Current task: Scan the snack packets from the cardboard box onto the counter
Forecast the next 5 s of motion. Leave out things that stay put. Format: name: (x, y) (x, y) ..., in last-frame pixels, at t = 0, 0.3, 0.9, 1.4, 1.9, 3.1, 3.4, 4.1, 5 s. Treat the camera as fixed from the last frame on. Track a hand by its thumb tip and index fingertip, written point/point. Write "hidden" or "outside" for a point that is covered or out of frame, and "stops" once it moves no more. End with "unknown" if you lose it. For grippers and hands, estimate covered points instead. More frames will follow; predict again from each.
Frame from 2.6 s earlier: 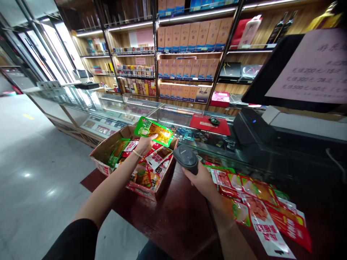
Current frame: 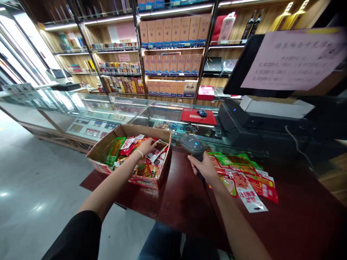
handheld barcode scanner: (194, 149) (189, 145) (196, 145) (192, 148) (224, 141) (309, 196) (248, 169) (194, 157) (196, 158)
white packet with dark brown snack: (158, 150) (160, 147) (156, 134) (161, 138) (168, 130) (244, 187) stops
red snack packet with white stripe: hidden hidden hidden hidden hidden hidden hidden (155, 150) (153, 134)
left hand: (159, 146)/(156, 144) (162, 157)/(158, 145) (153, 139)/(153, 137) (156, 141)/(153, 145) (164, 135)/(164, 132) (231, 172)/(235, 170) (191, 153)/(192, 149) (155, 163)/(160, 151) (152, 138)/(153, 136)
right hand: (188, 155)/(194, 158) (183, 152)/(188, 153) (189, 151)/(193, 151) (187, 156)/(190, 155) (217, 147)/(220, 149) (292, 198)/(295, 203) (237, 175)/(241, 181) (188, 164)/(194, 164) (190, 167)/(195, 168)

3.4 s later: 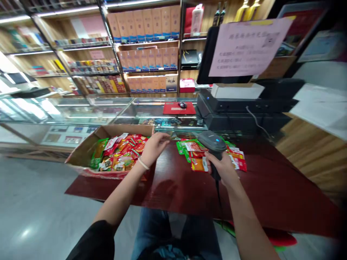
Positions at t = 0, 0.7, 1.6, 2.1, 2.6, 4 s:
handheld barcode scanner: (213, 146) (171, 145) (173, 145) (180, 149) (216, 158) (205, 152)
red snack packet with white stripe: hidden (140, 146) (134, 129) (144, 133) (176, 137) (220, 155)
left hand: (168, 142)/(169, 138) (141, 158)/(144, 146) (131, 133)/(134, 132) (151, 137)/(150, 136) (180, 144)/(179, 141) (167, 140)/(169, 134)
right hand: (204, 152)/(209, 157) (166, 152)/(172, 151) (168, 154)/(174, 154) (176, 157)/(181, 145) (210, 164)/(214, 163) (198, 158)/(202, 162)

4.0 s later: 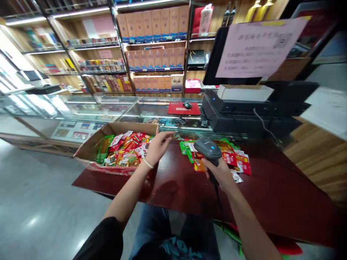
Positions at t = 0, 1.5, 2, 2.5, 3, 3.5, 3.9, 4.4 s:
handheld barcode scanner: (209, 152) (172, 146) (177, 154) (202, 154) (276, 174) (277, 175) (231, 156) (168, 143)
red-edged orange snack packet: hidden (122, 141) (151, 133) (171, 133) (223, 148) (229, 160) (228, 159) (228, 157)
left hand: (172, 139)/(174, 133) (125, 141)/(125, 140) (147, 133)/(146, 133) (168, 137)/(168, 131) (221, 149)/(225, 148) (227, 163)/(229, 156) (195, 143)/(196, 141) (125, 145)/(124, 143)
right hand: (202, 158)/(205, 162) (167, 154)/(173, 155) (175, 162)/(176, 152) (202, 161)/(205, 154) (266, 177)/(267, 180) (267, 177)/(268, 180) (222, 161)/(226, 166) (163, 150)/(169, 152)

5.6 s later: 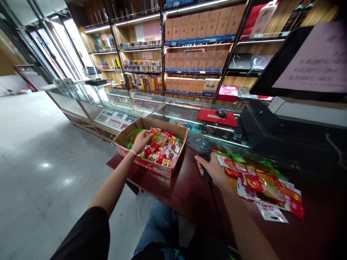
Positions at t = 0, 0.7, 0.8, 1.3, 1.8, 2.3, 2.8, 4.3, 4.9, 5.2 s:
handheld barcode scanner: (201, 149) (231, 159) (239, 161) (273, 178) (259, 183) (238, 182) (236, 186) (245, 174) (179, 142) (173, 142)
red-edged orange snack packet: (159, 138) (193, 136) (200, 139) (207, 161) (200, 167) (205, 165) (205, 164) (263, 183) stops
left hand: (154, 135)/(153, 134) (185, 136)/(184, 130) (191, 139)/(191, 131) (211, 156)/(214, 157) (194, 155)/(205, 161) (208, 163)/(207, 161) (208, 165)/(206, 160) (200, 142)/(203, 138) (144, 137)/(144, 134) (149, 138)/(147, 135)
right hand: (195, 155)/(200, 158) (223, 164)/(227, 169) (230, 166)/(234, 172) (260, 181)/(261, 188) (249, 186)/(252, 189) (233, 187)/(238, 184) (231, 192)/(233, 188) (236, 178)/(240, 186) (176, 149)/(180, 150) (169, 149)/(174, 149)

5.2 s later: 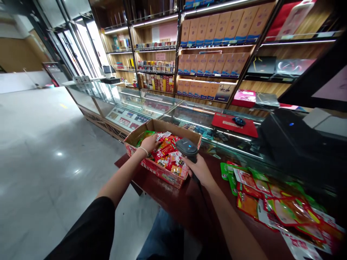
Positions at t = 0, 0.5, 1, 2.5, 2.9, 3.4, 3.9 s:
handheld barcode scanner: (188, 151) (196, 154) (210, 158) outside outside outside (243, 167)
long white and red snack packet: (162, 136) (160, 136) (169, 133) (287, 187) (303, 204) stops
left hand: (159, 142)/(158, 138) (155, 138)/(156, 138) (159, 128)/(157, 130) (277, 187)/(276, 186) (287, 211)/(302, 210) (278, 182)/(286, 179) (187, 144)/(189, 142)
right hand: (183, 158)/(187, 158) (190, 160)/(195, 162) (204, 165)/(208, 166) outside outside outside (234, 173)/(235, 176)

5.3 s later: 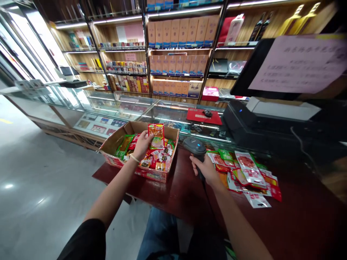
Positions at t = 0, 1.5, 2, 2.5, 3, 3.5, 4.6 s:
handheld barcode scanner: (195, 149) (289, 177) (297, 182) (252, 167) (195, 150) (184, 150) (238, 161)
red and yellow snack packet: (156, 135) (224, 154) (231, 159) (231, 159) (231, 159) (231, 159) hidden
small red snack packet: hidden hidden hidden hidden hidden (141, 152) (206, 146)
left hand: (154, 134)/(153, 132) (227, 151)/(232, 152) (223, 155)/(232, 154) (208, 144)/(209, 141) (150, 141)/(149, 139) (146, 155)/(145, 149) (200, 148)/(199, 145)
right hand: (190, 156)/(193, 157) (277, 179)/(278, 184) (284, 183)/(284, 188) (242, 170)/(241, 175) (190, 156)/(191, 157) (179, 157)/(181, 157) (230, 167)/(230, 170)

